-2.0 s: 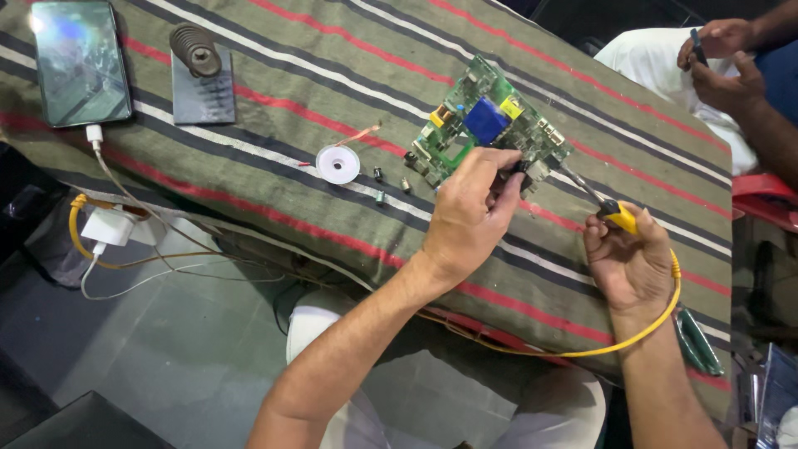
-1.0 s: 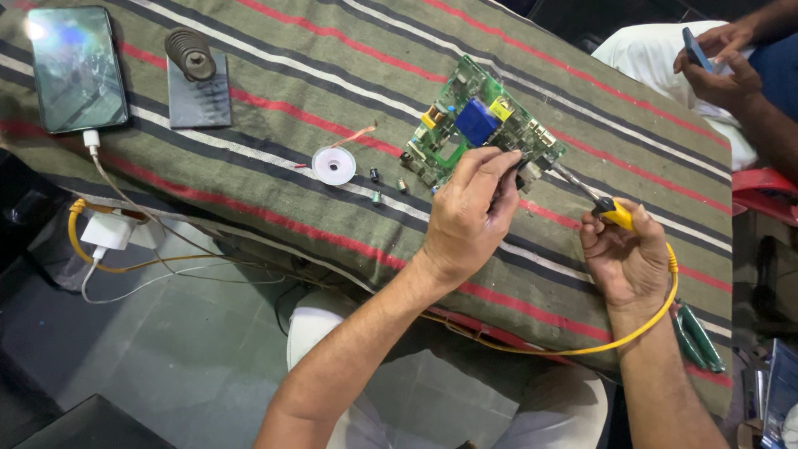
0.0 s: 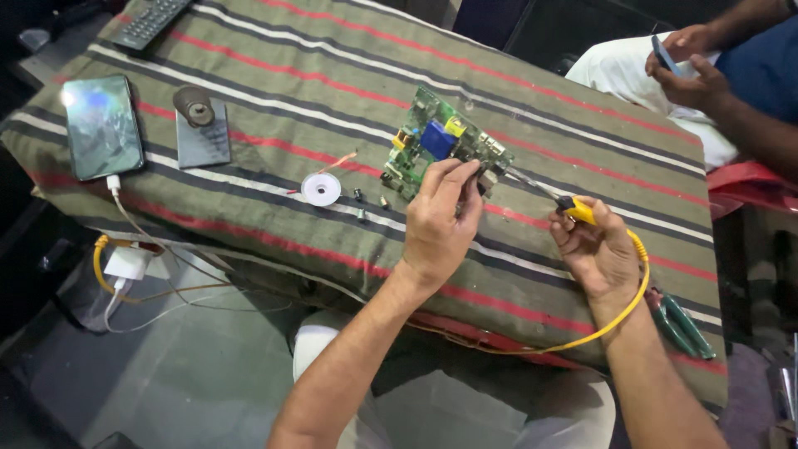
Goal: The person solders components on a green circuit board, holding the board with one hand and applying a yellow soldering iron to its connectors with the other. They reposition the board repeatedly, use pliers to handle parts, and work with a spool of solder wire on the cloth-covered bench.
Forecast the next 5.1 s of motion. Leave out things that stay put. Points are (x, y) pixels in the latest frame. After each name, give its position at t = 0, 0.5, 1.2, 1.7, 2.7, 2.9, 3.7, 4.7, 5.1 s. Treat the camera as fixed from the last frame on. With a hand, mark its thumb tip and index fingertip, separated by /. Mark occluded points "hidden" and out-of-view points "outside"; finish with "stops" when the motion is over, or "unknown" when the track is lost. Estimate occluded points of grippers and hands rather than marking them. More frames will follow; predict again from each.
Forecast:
green circuit board: (445, 147) (521, 188) (544, 198) (536, 193) (493, 190) (490, 191) (474, 199) (473, 201) (441, 189)
yellow soldering iron: (572, 207) (634, 237) (638, 236) (628, 230) (597, 224) (594, 225) (587, 231) (539, 211) (480, 208)
left hand: (473, 183)/(473, 159) (547, 224)/(557, 198) (556, 224)/(574, 200) (541, 214)/(558, 196) (493, 207)/(507, 193) (494, 206)/(505, 193) (457, 212)/(487, 196) (469, 220)/(478, 208) (440, 212)/(445, 203)
right hand: (603, 207)/(582, 201) (671, 239)/(646, 230) (672, 238)/(647, 230) (661, 233)/(636, 225) (629, 227)/(608, 221) (627, 225)/(604, 221) (617, 233)/(597, 227) (531, 229)/(527, 217) (461, 224)/(467, 209)

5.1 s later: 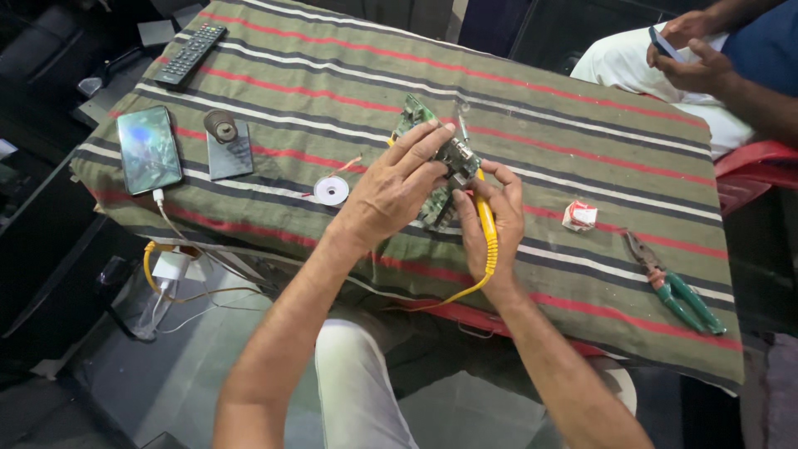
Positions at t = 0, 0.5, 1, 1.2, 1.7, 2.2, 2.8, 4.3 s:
green circuit board: (436, 160) (415, 155) (361, 160) (349, 168) (367, 157) (383, 147) (410, 128) (409, 123)
yellow soldering iron: (478, 177) (452, 182) (379, 198) (411, 204) (426, 227) (433, 215) (447, 188) (442, 184)
left hand: (437, 183)/(441, 171) (416, 202)/(410, 168) (348, 201)/(340, 174) (321, 184)/(323, 168) (335, 172)/(337, 156) (344, 152)/(349, 140) (376, 132)/(379, 118) (378, 131)/(378, 115)
right hand: (459, 195)/(464, 179) (427, 210)/(437, 185) (363, 231)/(364, 207) (401, 230)/(404, 206) (431, 246)/(436, 228) (437, 233)/(442, 215) (449, 207)/(454, 188) (445, 201)/(448, 184)

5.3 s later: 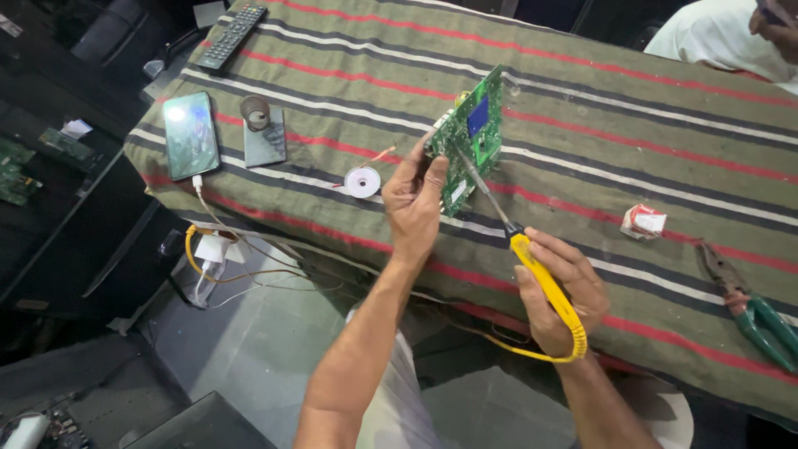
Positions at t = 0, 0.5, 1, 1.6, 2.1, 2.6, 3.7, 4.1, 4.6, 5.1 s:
green circuit board: (468, 140) (529, 151) (564, 164) (591, 173) (602, 175) (592, 176) (584, 177) (579, 177) (585, 175) (585, 173)
yellow soldering iron: (519, 241) (611, 269) (684, 256) (738, 252) (767, 258) (765, 258) (759, 260) (757, 259) (761, 260) (764, 258)
left hand: (443, 161)/(437, 132) (527, 202)/(514, 163) (578, 224)/(575, 184) (593, 218)/(606, 192) (606, 226)/(632, 196) (600, 224)/(619, 197) (594, 228)/(613, 197) (595, 231)/(613, 199) (597, 232)/(616, 200) (600, 226)/(618, 197)
right hand: (522, 265)/(531, 245) (635, 292)/(632, 267) (723, 271)/(701, 255) (780, 263)/(753, 248) outside/(779, 252) outside/(778, 252) outside/(769, 256) outside/(768, 257) outside/(773, 256) outside/(776, 253)

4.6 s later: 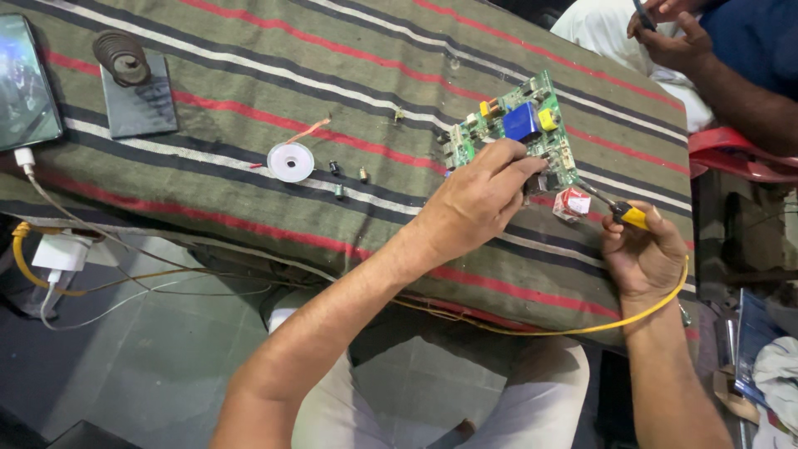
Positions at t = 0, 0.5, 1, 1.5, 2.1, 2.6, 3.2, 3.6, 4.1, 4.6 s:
green circuit board: (512, 135) (514, 132) (516, 132) (515, 131) (514, 130) (492, 129) (415, 125) (421, 134) stops
yellow soldering iron: (627, 215) (629, 213) (629, 212) (630, 212) (625, 210) (595, 203) (538, 222) (486, 212) (479, 214) (477, 217)
left hand: (522, 192)/(542, 160) (525, 187)/(544, 157) (523, 182)/(545, 158) (522, 184)/(544, 158) (516, 180)/(541, 156) (503, 203)/(501, 151) (396, 165)/(383, 123) (379, 163)/(368, 121) stops
right hand: (654, 218)/(636, 211) (656, 217)/(638, 209) (656, 216)/(638, 209) (656, 215)/(638, 207) (651, 214)/(634, 205) (625, 208)/(608, 198) (568, 235)/(554, 217) (509, 227)/(500, 205) (500, 231)/(496, 210) (493, 233)/(492, 213)

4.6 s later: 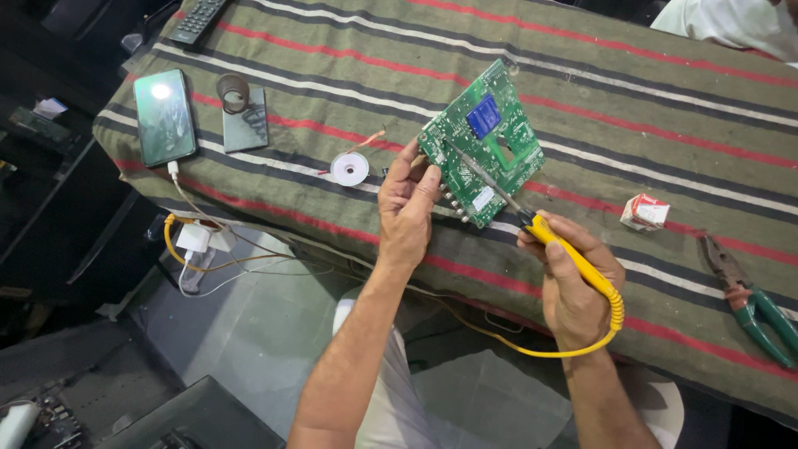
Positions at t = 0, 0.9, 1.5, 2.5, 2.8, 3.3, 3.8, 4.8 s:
green circuit board: (481, 143) (474, 116) (544, 92) (535, 100) (536, 100) (533, 102) (528, 104) (524, 104)
yellow soldering iron: (537, 227) (613, 138) (596, 93) (620, 94) (618, 95) (614, 95) (606, 95) (600, 96)
left hand: (434, 171)/(430, 133) (470, 159)/(454, 119) (552, 156)/(555, 110) (572, 134)/(562, 121) (571, 135)/(564, 125) (565, 139)/(560, 130) (558, 145)/(581, 108) (560, 157)/(577, 117)
right hand: (555, 245)/(554, 223) (615, 176)/(620, 143) (570, 126)/(583, 107) (626, 115)/(616, 101) (627, 112)/(616, 102) (626, 110)/(611, 102) (614, 111)/(600, 100) (609, 111)/(594, 101)

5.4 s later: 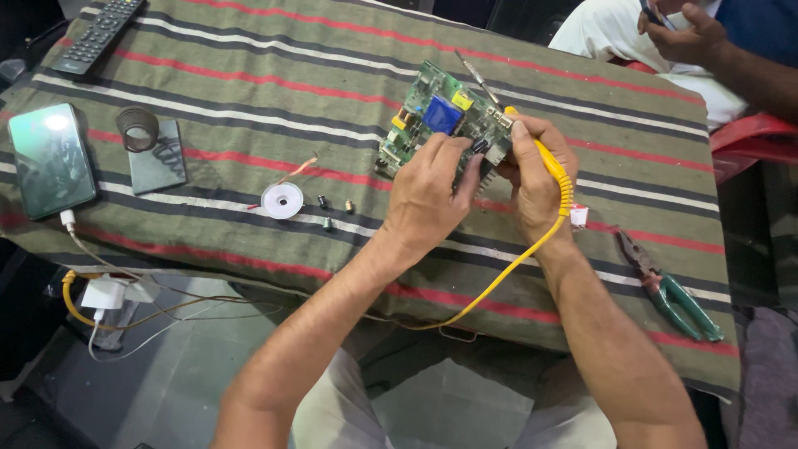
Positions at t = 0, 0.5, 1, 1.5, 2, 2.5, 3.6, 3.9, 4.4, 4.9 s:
green circuit board: (445, 128) (443, 128) (443, 130) (446, 128) (450, 139) (449, 138) (456, 136) (459, 138) (463, 142) (465, 143)
yellow soldering iron: (511, 115) (508, 114) (509, 115) (523, 128) (532, 122) (530, 121) (540, 135) (542, 139) (544, 146) (546, 153)
left hand: (475, 159)/(469, 140) (479, 156)/(470, 139) (480, 155)/(469, 142) (478, 150)/(469, 142) (489, 160)/(475, 150) (485, 163)/(475, 152) (492, 167)/(480, 157) (495, 167)/(484, 159) (498, 170)/(494, 165) (499, 177)/(493, 167)
right hand: (521, 125)/(507, 120) (520, 125)/(506, 120) (522, 127)/(509, 120) (501, 139)/(501, 117) (513, 145)/(509, 118) (507, 149)/(515, 120) (526, 146)/(515, 127) (527, 152)/(516, 131) (530, 156)/(521, 136) (536, 163)/(527, 140)

